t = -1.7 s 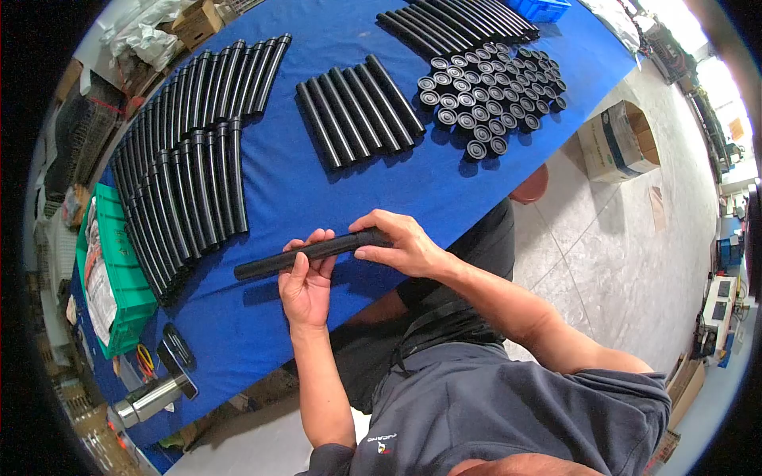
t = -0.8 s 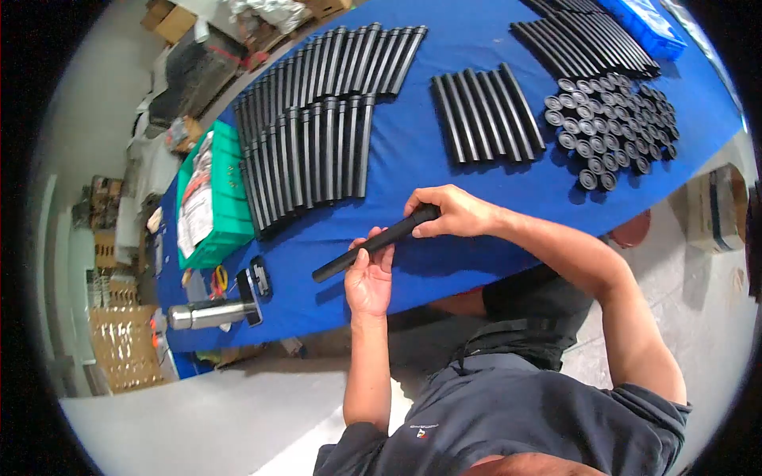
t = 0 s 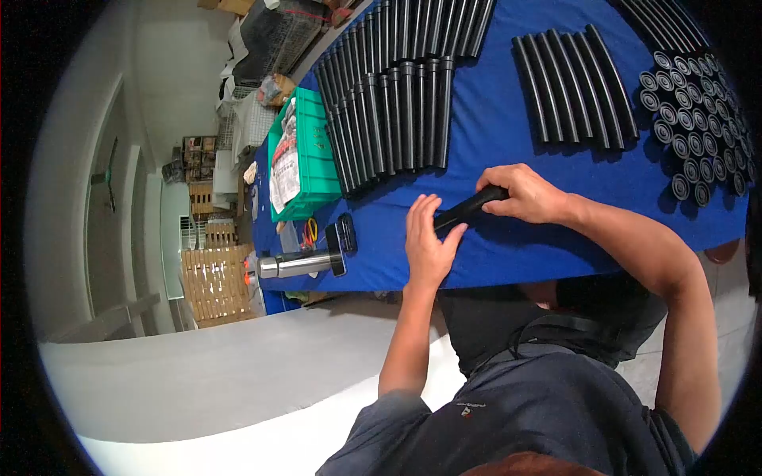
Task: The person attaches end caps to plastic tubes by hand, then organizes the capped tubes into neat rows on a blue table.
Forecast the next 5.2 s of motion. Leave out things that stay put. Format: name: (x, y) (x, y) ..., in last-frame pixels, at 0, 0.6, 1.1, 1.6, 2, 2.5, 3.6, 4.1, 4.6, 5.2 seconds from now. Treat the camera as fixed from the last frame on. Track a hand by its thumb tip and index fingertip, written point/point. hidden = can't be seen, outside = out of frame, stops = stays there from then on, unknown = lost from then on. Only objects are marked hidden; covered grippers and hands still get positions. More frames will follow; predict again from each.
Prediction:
black plastic tube with end cap: (462, 211) (472, 204) (473, 201) stops
left hand: (455, 217)/(439, 206) (461, 222)/(453, 202) stops
right hand: (491, 209)/(486, 191) (490, 207)/(484, 187) (491, 204)/(486, 184) (490, 201)/(490, 181) (490, 197)/(489, 179) (488, 196)/(490, 181) (489, 194)/(490, 178) (489, 195)/(490, 177) (489, 193)/(490, 179) (488, 188)/(491, 173)

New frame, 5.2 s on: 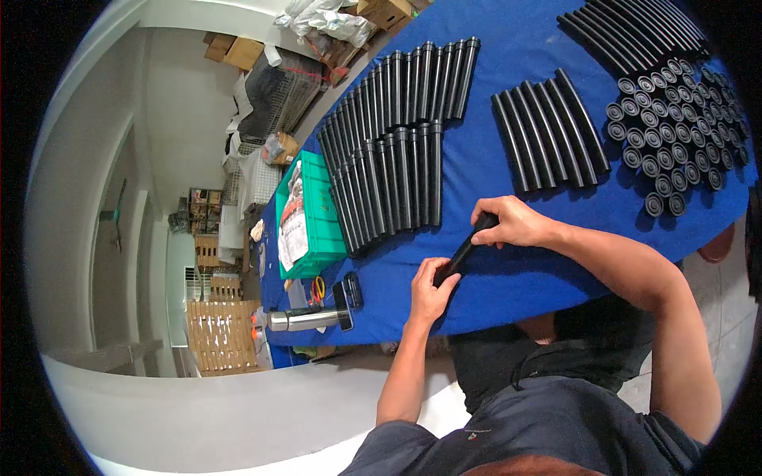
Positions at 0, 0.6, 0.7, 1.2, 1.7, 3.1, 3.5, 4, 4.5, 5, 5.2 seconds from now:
black plastic tube with end cap: (463, 249) (465, 247) (463, 249) (465, 245) (378, 174) (385, 183) stops
round black end cap: (616, 131) (616, 131) (616, 131) (616, 131) (616, 131) (616, 131) (621, 133) (577, 118) (456, 249) (469, 202) (471, 199)
left hand: (458, 275)/(447, 261) (459, 273)/(448, 255) (457, 273)/(446, 254) (460, 268)/(447, 251) (381, 182)/(367, 178) (574, 144)/(574, 122) (615, 146)/(627, 126) (576, 132)/(574, 106) (461, 258)/(454, 238) (472, 212)/(467, 190) (478, 210)/(471, 181)
right hand: (477, 241)/(478, 226) (477, 239)/(479, 226) (477, 238)/(479, 225) (472, 233)/(473, 215) (469, 233)/(471, 215) (477, 247)/(474, 239) (483, 246)/(477, 237) (480, 249)/(475, 239) (486, 246)/(481, 236) (491, 277)/(499, 267) (491, 275)/(500, 265)

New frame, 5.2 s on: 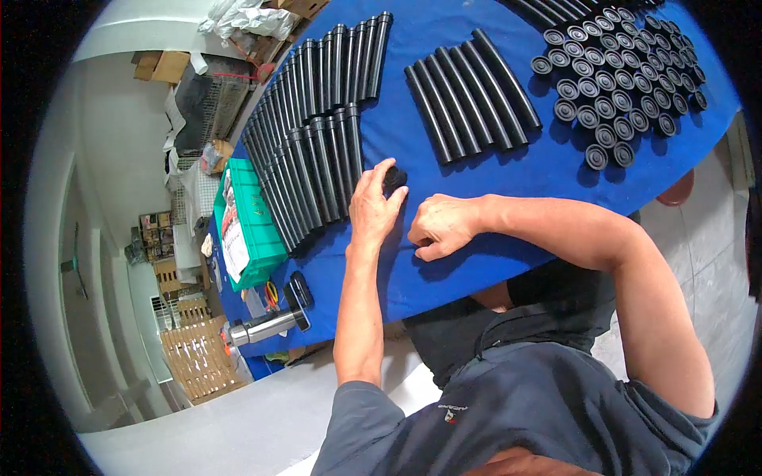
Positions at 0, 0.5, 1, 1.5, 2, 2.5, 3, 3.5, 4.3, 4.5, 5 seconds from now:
black plastic tube: (429, 114) (426, 114) (411, 116) (391, 249) (399, 249) (400, 249) (343, 262) (387, 244) (401, 255) stops
left hand: (402, 189)/(390, 160) (419, 132)/(424, 112) (416, 112)/(389, 81) (378, 247)/(378, 243) (403, 257)/(376, 239) (403, 268)/(393, 248) (358, 264)/(348, 248) (389, 268)/(374, 268) (410, 267)/(398, 247) stops
right hand: (424, 255)/(433, 243) (425, 252)/(432, 241) (423, 248)/(430, 237) (409, 270)/(370, 230) (410, 264)/(391, 243) (416, 260)/(395, 249) (412, 271)/(382, 234) (408, 245)/(393, 236) (420, 265)/(389, 258) stops

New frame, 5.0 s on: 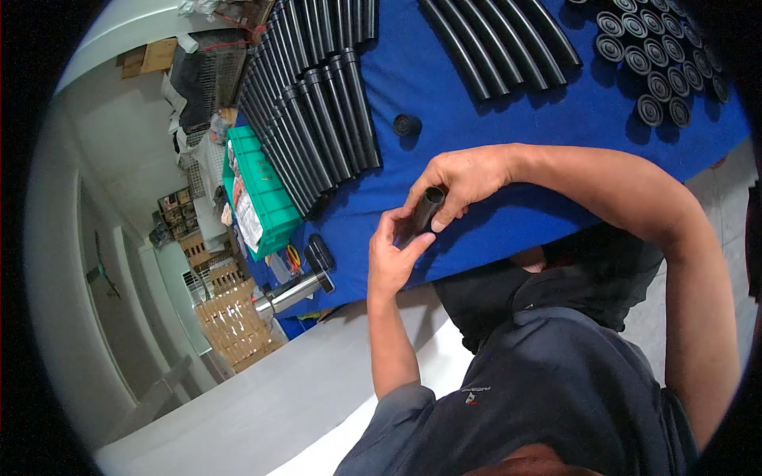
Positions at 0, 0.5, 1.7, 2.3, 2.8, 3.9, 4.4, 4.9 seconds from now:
black plastic tube: (420, 215) (411, 211) (366, 229) (370, 223) (368, 226) (377, 218) (387, 209) (386, 215)
round black end cap: (407, 125) (407, 125) (404, 139) (420, 179) (419, 185) (429, 175) (424, 178) (423, 196)
left hand: (427, 231)/(414, 211) (417, 248)/(422, 245) (388, 216)/(379, 200) (386, 213)/(381, 197) (390, 211)/(385, 197) (377, 221)/(372, 199) (371, 226)/(368, 209) (371, 226)/(369, 208)
right hand: (439, 229)/(407, 219) (430, 219)/(410, 200) (408, 151)/(391, 134) (419, 198)/(409, 176) (422, 201)/(404, 181) (419, 201)/(408, 181) (428, 195)/(417, 177) (426, 216)/(412, 193)

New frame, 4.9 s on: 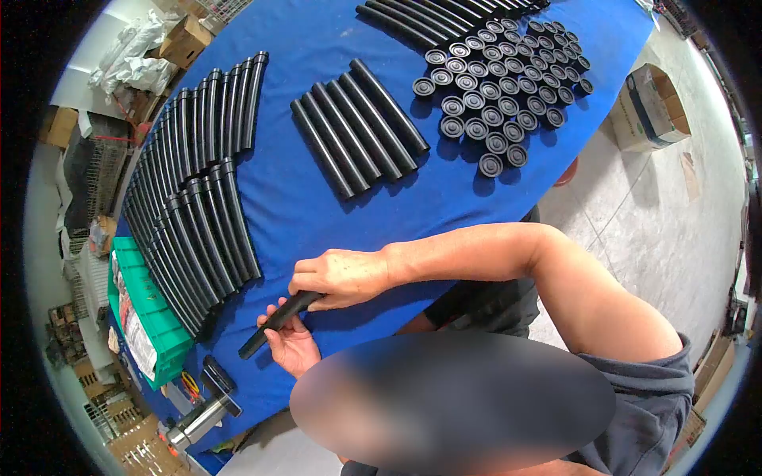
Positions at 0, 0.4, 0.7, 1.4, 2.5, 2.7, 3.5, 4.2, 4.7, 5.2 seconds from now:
left hand: (266, 334)/(260, 317) (271, 331)/(263, 318) (271, 332)/(264, 318) (273, 331)/(265, 317) (275, 329)/(266, 314) (273, 327)/(269, 309) stops

